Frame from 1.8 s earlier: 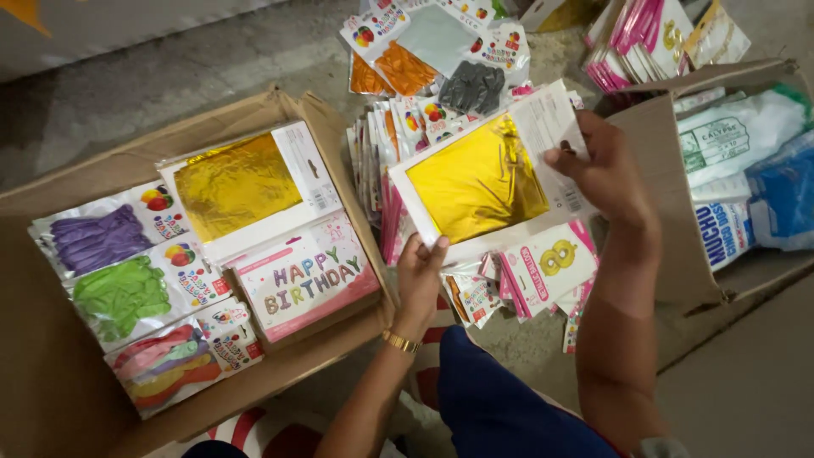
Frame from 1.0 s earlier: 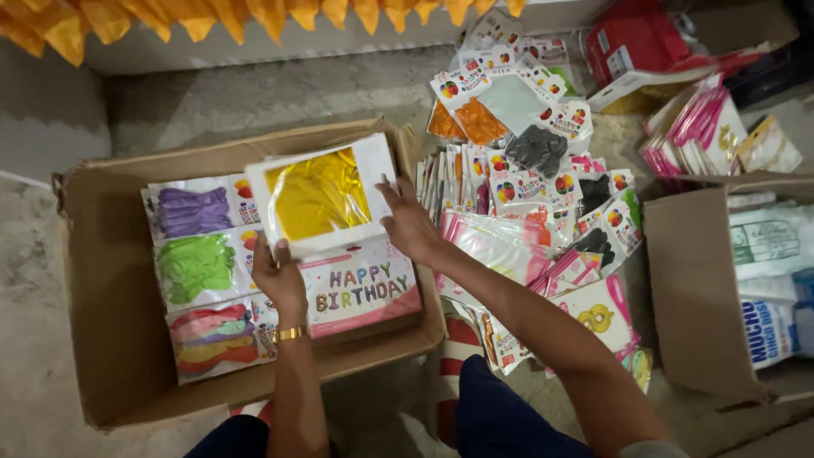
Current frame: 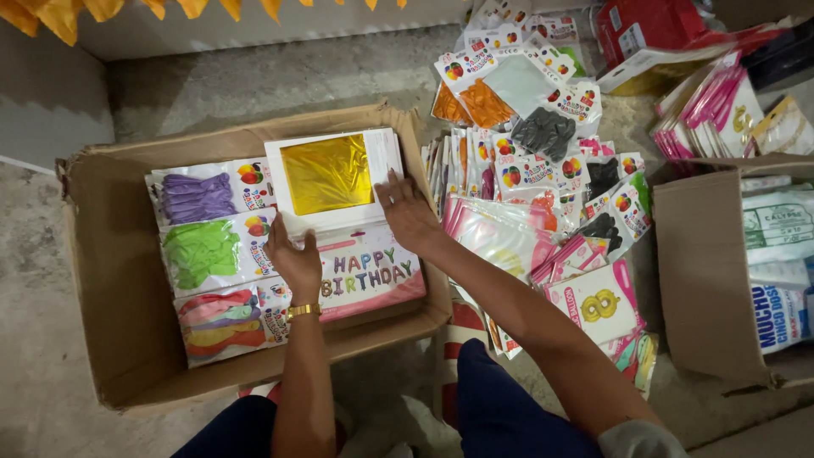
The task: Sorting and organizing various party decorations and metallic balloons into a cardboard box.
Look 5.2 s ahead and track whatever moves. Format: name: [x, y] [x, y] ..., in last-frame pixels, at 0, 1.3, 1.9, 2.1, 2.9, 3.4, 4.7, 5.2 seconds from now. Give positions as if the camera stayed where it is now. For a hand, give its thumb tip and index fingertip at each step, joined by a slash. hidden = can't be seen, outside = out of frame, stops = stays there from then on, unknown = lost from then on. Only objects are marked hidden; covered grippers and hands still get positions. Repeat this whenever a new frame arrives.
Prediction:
left hand: [311, 234]/[278, 214] [304, 245]/[288, 248] [304, 243]/[307, 239] [310, 245]/[316, 244] [311, 239]/[310, 237] [311, 241]/[316, 237] [488, 284]/[500, 277] [482, 299]/[480, 297]
right hand: [399, 217]/[380, 183] [399, 243]/[390, 234] [399, 243]/[383, 224] [399, 241]/[380, 223] [400, 243]/[380, 223] [402, 244]/[391, 233] [491, 212]/[485, 207] [503, 227]/[500, 214]

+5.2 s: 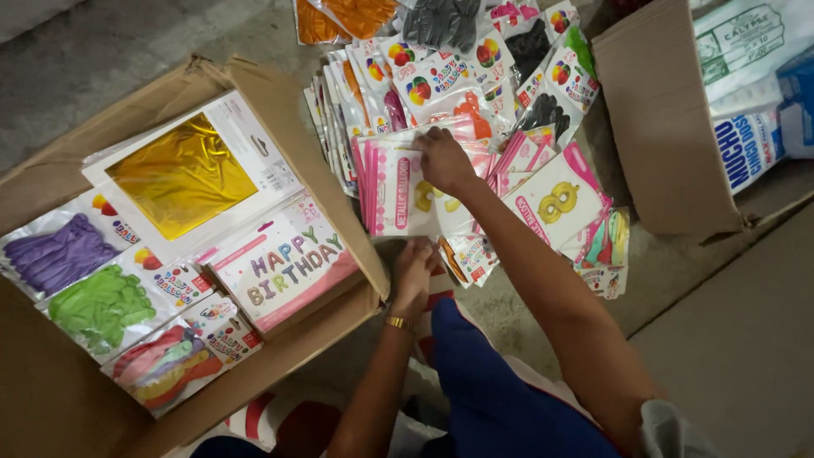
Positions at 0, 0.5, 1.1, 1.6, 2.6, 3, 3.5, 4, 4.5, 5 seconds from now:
gold foil balloon packet: [426, 188] [428, 191] [414, 167] [472, 152] [181, 170] [171, 190] [180, 176] [182, 176] stops
left hand: [429, 247]/[426, 245] [421, 244]/[412, 230] [417, 242]/[406, 229] [428, 237]/[441, 224] [189, 263]/[151, 249] [160, 265]/[126, 258] [168, 256]/[135, 247] [171, 254]/[138, 245] stops
right hand: [425, 159]/[417, 144] [411, 167]/[412, 157] [419, 133]/[418, 113] [478, 74]/[471, 82] [300, 168]/[283, 137] [297, 213]/[251, 184] [291, 202]/[277, 179] [296, 211]/[258, 180] [303, 215]/[259, 179] [302, 216]/[256, 179]

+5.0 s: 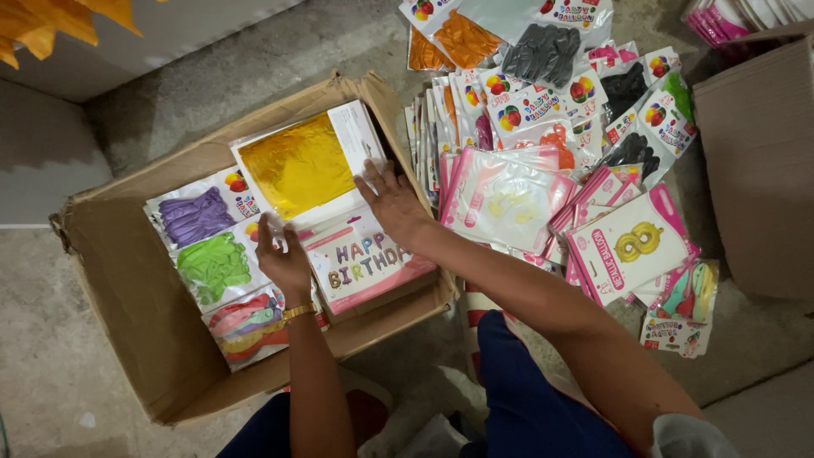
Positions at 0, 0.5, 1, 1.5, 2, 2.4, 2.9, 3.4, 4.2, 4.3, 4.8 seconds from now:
gold foil balloon packet: [509, 201] [509, 201] [509, 201] [506, 196] [527, 182] [542, 164] [556, 158] [554, 150] [282, 157] [292, 169] [300, 156]
left hand: [287, 227]/[263, 214] [291, 231]/[285, 220] [512, 258]/[511, 244] [493, 248]/[493, 241] [512, 250]/[499, 224] [514, 235]/[501, 215] [521, 246]/[510, 227] [517, 236]/[499, 217] [270, 225]/[231, 217] [274, 230]/[244, 218] [278, 217]/[251, 204]
right hand: [393, 214]/[362, 176] [408, 184]/[376, 166] [503, 175]/[503, 151] [502, 180]/[503, 153] [473, 159]/[495, 157] [541, 175]/[551, 143] [615, 131]/[620, 111] [632, 118]/[635, 103] [375, 200]/[357, 170] [370, 220]/[358, 183] [385, 217]/[370, 166]

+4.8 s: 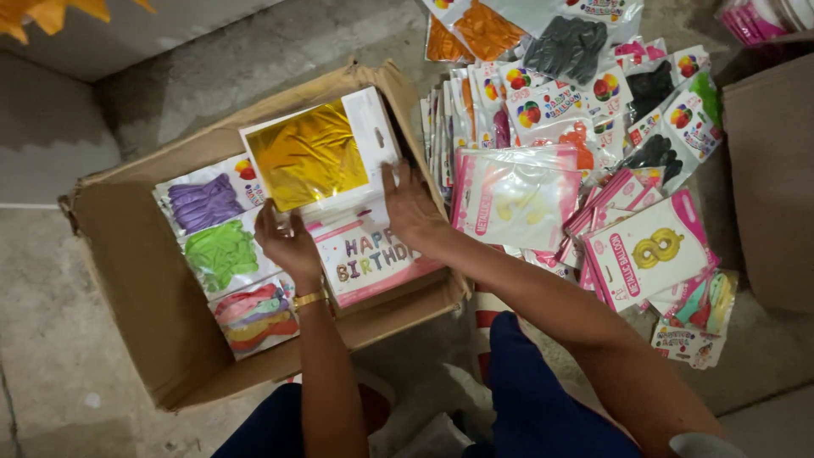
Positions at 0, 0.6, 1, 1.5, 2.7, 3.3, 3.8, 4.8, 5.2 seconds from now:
gold foil balloon packet: [318, 153] [318, 155] [319, 156] [319, 154] [323, 156] [335, 163] stops
gold foil balloon packet: [514, 200] [514, 200] [514, 200] [514, 200] [514, 200] [514, 200] [514, 200] [533, 193] [545, 188]
left hand: [295, 212]/[268, 198] [299, 215]/[275, 202] [296, 214]/[270, 203] [298, 214]/[269, 201] [296, 216]/[269, 203] [296, 226]/[274, 215] [529, 276]/[533, 254] [524, 263]/[516, 240] [513, 236]/[507, 221]
right hand: [401, 217]/[388, 165] [406, 212]/[386, 168] [395, 219]/[378, 182] [399, 222]/[390, 202] [401, 217]/[396, 195] [383, 237]/[367, 222] [497, 188]/[490, 174] [496, 203]/[500, 201] [539, 174]/[550, 159]

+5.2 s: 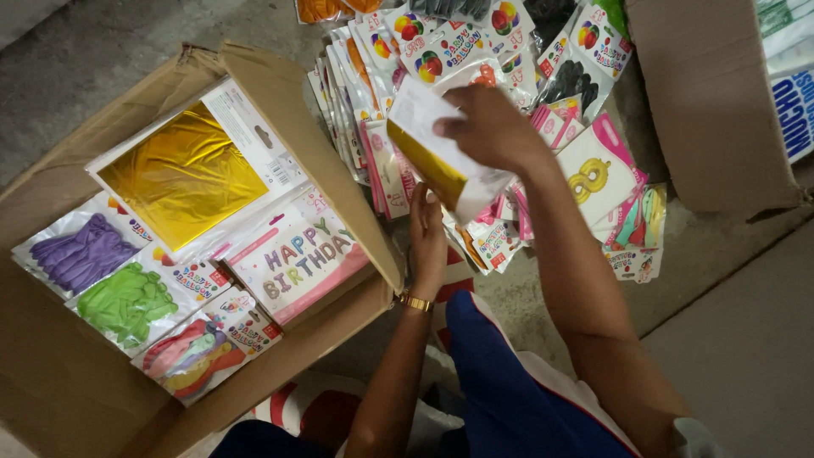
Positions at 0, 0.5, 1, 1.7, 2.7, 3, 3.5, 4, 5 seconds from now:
gold foil balloon packet: [445, 146] [494, 125] [398, 111] [179, 167] [184, 157] [186, 159] [193, 164] stops
gold foil balloon packet: hidden [396, 161] [396, 161] [396, 161] [396, 161] [396, 161] [396, 161] [396, 161] [435, 150]
left hand: [433, 200]/[425, 182] [451, 207]/[447, 200] [373, 224]/[327, 191] [163, 247]/[138, 237] [173, 237]/[149, 232] [177, 237]/[153, 232] [163, 248]/[135, 239] [415, 234]/[411, 209] [423, 224]/[389, 211]
right hand: [440, 128]/[449, 107] [546, 65]/[557, 52] [505, 53]/[518, 23] [304, 214]/[256, 170] [303, 192]/[262, 154] [305, 193]/[262, 156] [304, 220]/[254, 163] [378, 147]/[356, 124] [395, 166]/[409, 133]

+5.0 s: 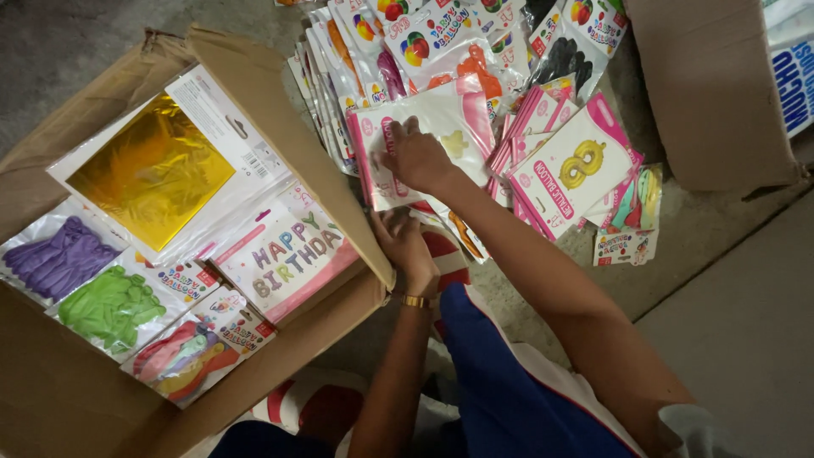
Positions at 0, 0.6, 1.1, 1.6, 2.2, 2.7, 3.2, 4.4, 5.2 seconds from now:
gold foil balloon packet: [422, 142] [429, 131] [436, 109] [348, 100] [123, 179] [148, 160] [158, 164] [175, 165] [175, 165]
left hand: [414, 219]/[377, 207] [428, 218]/[418, 187] [421, 186]/[400, 168] [333, 216]/[319, 202] [141, 266]/[113, 261] [135, 265]/[134, 247] [144, 260]/[142, 256] [243, 255]/[239, 245] [420, 222]/[392, 213]
right hand: [381, 159]/[395, 123] [393, 137]/[400, 135] [487, 67]/[506, 45] [455, 51]/outside [242, 185]/[193, 139] [284, 184]/[227, 141] [277, 180]/[238, 144] [307, 155]/[279, 133] [410, 156]/[411, 136]

